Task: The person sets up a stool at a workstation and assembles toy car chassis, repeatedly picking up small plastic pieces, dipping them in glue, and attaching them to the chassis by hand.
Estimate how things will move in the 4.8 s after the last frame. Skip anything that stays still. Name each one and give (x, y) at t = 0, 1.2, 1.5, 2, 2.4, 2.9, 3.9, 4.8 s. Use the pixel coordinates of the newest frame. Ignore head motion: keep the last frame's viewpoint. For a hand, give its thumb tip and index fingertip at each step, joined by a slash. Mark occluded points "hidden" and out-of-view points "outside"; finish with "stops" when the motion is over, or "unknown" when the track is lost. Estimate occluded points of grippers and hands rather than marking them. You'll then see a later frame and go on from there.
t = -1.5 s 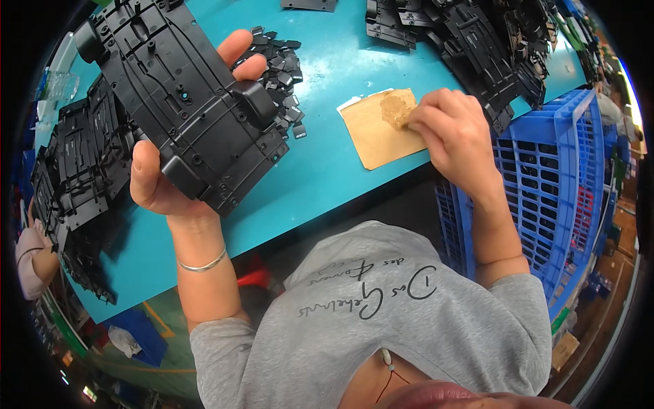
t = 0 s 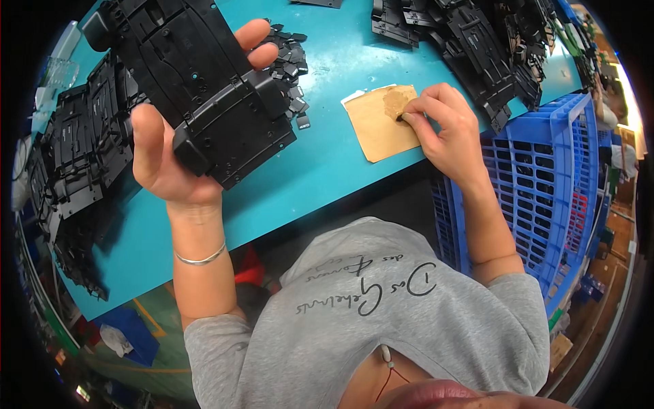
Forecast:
black toy car chassis: (192, 82) (256, 88) (248, 83) (236, 86) (239, 86) (248, 84) stops
small black plastic piece: (401, 117) (411, 88) (406, 79) (414, 96) (400, 118) (378, 124) (281, 170) (281, 169)
left hand: (129, 117)/(216, 25) (229, 77)/(243, 39) (226, 99)/(244, 39) (215, 95)/(254, 30) (218, 98)/(255, 33) (197, 64)/(266, 33) stops
right hand: (415, 115)/(417, 111) (417, 88)/(409, 92) (415, 82)/(406, 89) (427, 94)/(425, 92) (421, 123)/(413, 119) (386, 126)/(388, 121) (307, 166)/(289, 164) (309, 165)/(288, 163)

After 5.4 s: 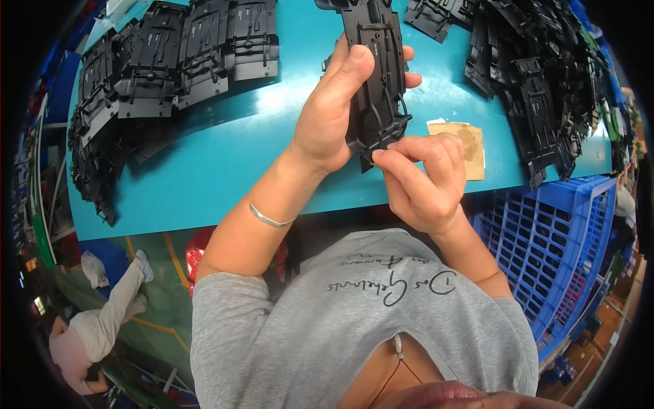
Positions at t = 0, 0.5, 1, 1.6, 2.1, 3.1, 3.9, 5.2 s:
black toy car chassis: (376, 76) (377, 75) (379, 75) (364, 54) (283, 36) (315, 48) (317, 48) hidden
small white glue bottle: hidden hidden hidden hidden outside (521, 171) stops
left hand: (351, 40)/(398, 42) (354, 40)/(400, 43) (356, 42)/(400, 42) (340, 28)/(376, 15) (233, 33)/(294, 2) (267, 24)/(318, 5) (269, 24)/(320, 4) unknown
right hand: (392, 164)/(383, 154) (389, 165)/(379, 153) (387, 164)/(379, 153) (434, 127)/(436, 110) outside (521, 176)/(523, 165) stops

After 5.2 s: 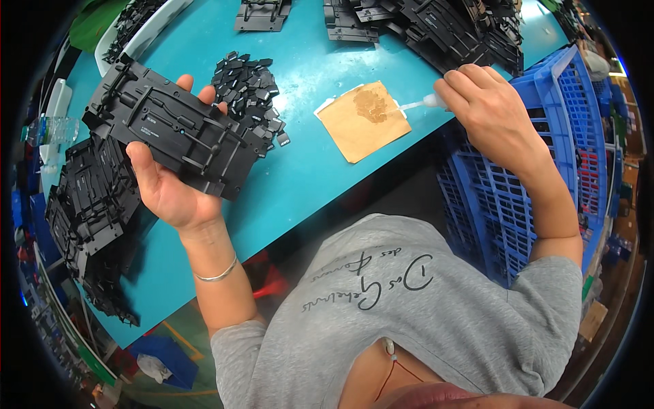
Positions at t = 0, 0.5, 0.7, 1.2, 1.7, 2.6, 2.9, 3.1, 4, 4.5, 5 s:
black toy car chassis: hidden (175, 127) (173, 125) (166, 132) (157, 134) (168, 131) (171, 129) (172, 128) (177, 124) (192, 124) (193, 127)
small white glue bottle: (435, 100) (437, 103) (437, 102) (289, 26) (198, 39) stops
small black plastic piece: hidden hidden hidden hidden hidden (396, 110) (393, 109) (382, 110) (393, 104) (386, 91) (377, 95)
right hand: (456, 103)/(448, 90) (461, 104)/(451, 93) (455, 106)/(448, 93) (298, 39)/(290, 30) (243, 33)/(240, 19) (405, 109)/(400, 106) (407, 106)/(397, 104) (405, 109)/(393, 107) (401, 103)/(402, 100) (392, 88)/(388, 93) (393, 87)/(391, 88)

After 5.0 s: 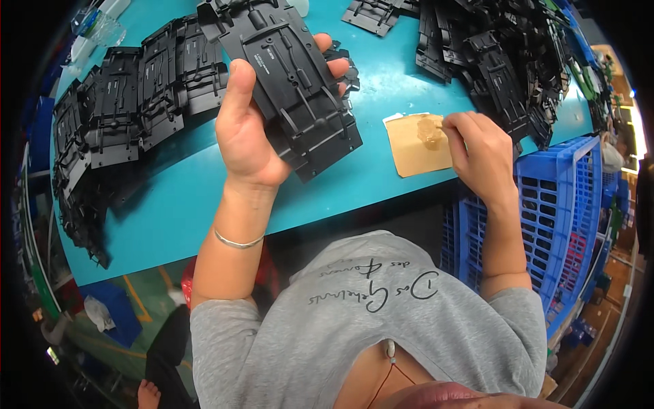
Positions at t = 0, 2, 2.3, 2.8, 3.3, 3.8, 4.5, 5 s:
black toy car chassis: (286, 80) (288, 81) (288, 82) (287, 82) (253, 72) (264, 67) (49, 182) (70, 129)
small black plastic piece: (440, 127) (356, 144) (359, 144) (358, 144) hidden hidden hidden hidden
left hand: (223, 57)/(314, 37) (230, 85)/(321, 37) (232, 88)/(321, 36) (226, 87)/(317, 34) (184, 84)/(277, 22) (219, 52)/(260, 26) (37, 167)/(43, 159) unknown
right hand: (455, 126)/(454, 126) (370, 142)/(370, 136) (371, 142)/(375, 136) (374, 137)/(374, 132) (358, 87)/(356, 72) (384, 59)/(385, 62) (477, 108)/(472, 105) (412, 66)/(422, 36)

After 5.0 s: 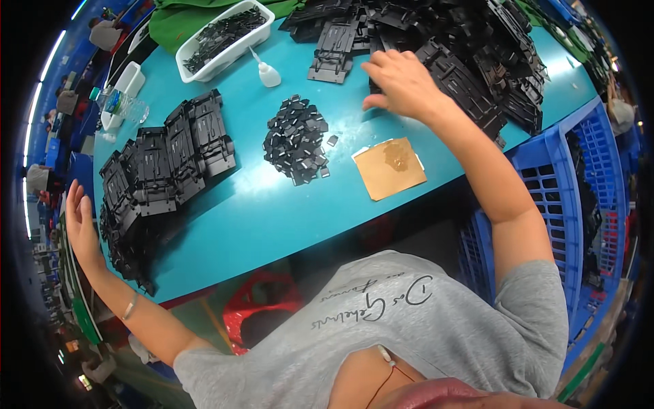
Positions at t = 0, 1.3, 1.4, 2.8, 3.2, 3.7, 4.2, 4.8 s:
black toy car chassis: (460, 84) (308, 130) (304, 129) hidden (277, 142) (278, 134) (292, 133) (311, 128)
small black plastic piece: hidden (386, 90) (390, 92) (403, 159) (398, 163) (410, 151) (404, 142) (322, 199)
left hand: (86, 197)/(78, 183) (295, 156)/(334, 118) (281, 153)/(330, 117) unknown
right hand: (369, 99)/(369, 68) (390, 88)/(378, 77) (392, 94)/(380, 85) (412, 156)/(406, 152) (409, 160)/(406, 158) (413, 151)/(415, 149) (410, 141)/(405, 142) (334, 199)/(329, 194)

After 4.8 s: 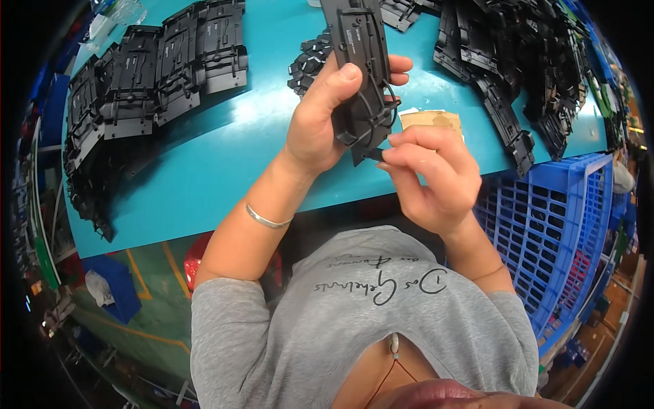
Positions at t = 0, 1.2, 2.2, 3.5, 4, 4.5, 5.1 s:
black toy car chassis: (360, 66) (363, 66) (298, 47) (312, 50) hidden hidden (323, 51)
small black plastic piece: (374, 155) (357, 154) hidden hidden hidden hidden hidden
left hand: (347, 58)/(389, 49) (356, 66)/(392, 54) (273, 51)/(328, 12) (288, 54)/(339, 17) unknown
right hand: (385, 159)/(392, 153) (372, 152)/(372, 147) (405, 94)/(403, 86) (458, 139)/(455, 134) (463, 146)/(462, 144) (458, 144)/(457, 139) (462, 136)/(459, 130)

